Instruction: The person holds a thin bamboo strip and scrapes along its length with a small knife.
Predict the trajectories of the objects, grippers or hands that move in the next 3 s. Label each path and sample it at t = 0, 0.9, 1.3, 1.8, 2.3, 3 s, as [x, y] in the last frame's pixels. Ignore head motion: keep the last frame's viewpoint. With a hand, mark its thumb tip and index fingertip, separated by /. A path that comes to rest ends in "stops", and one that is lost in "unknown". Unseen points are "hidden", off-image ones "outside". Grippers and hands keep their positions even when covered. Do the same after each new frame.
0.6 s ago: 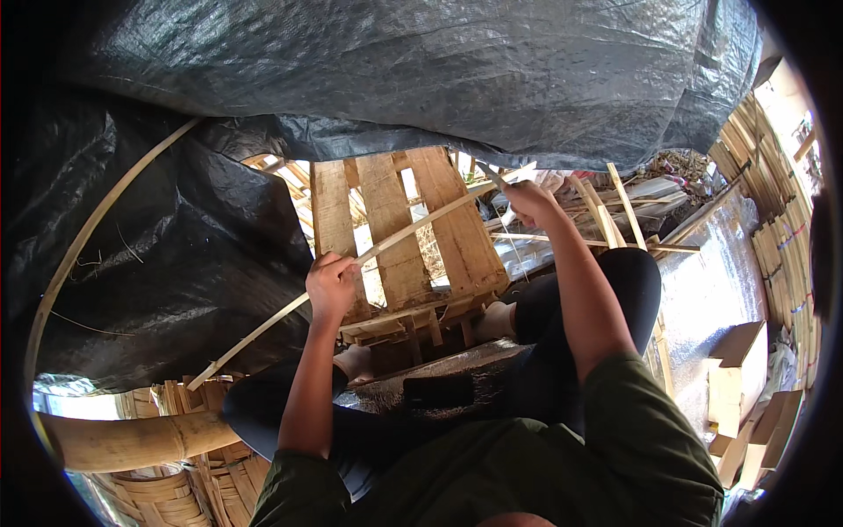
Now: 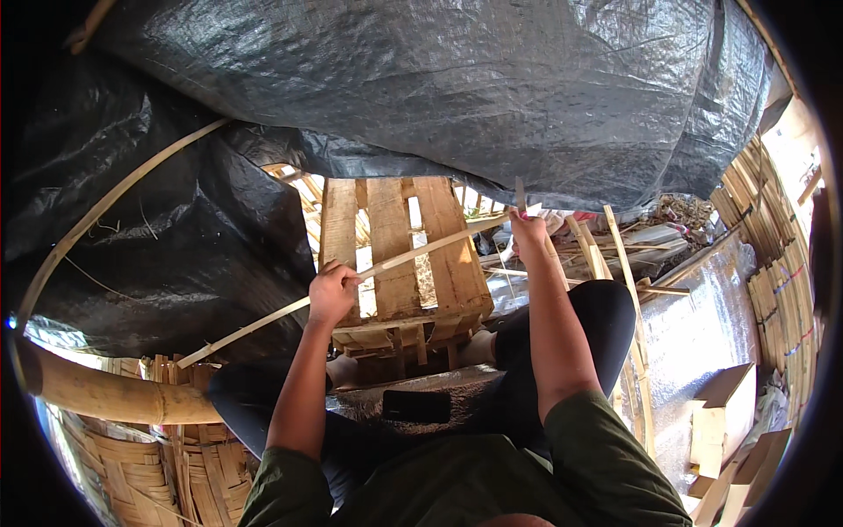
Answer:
thin bamboo strip: [358, 277] [381, 247] [357, 267] [367, 272] [382, 266] [376, 268]
small knife: [522, 207] [557, 198] [499, 204] [506, 220] [529, 214] [517, 220]
left hand: [354, 278]/[351, 278] [368, 254]/[365, 250] [342, 282]/[341, 260] [371, 275]/[368, 269] [384, 270]/[377, 263] [382, 270]/[374, 265]
right hand: [509, 206]/[514, 222] [539, 198]/[538, 213] [476, 217]/[486, 225] [504, 226]/[508, 243] [532, 220]/[533, 236] [524, 223]/[524, 241]

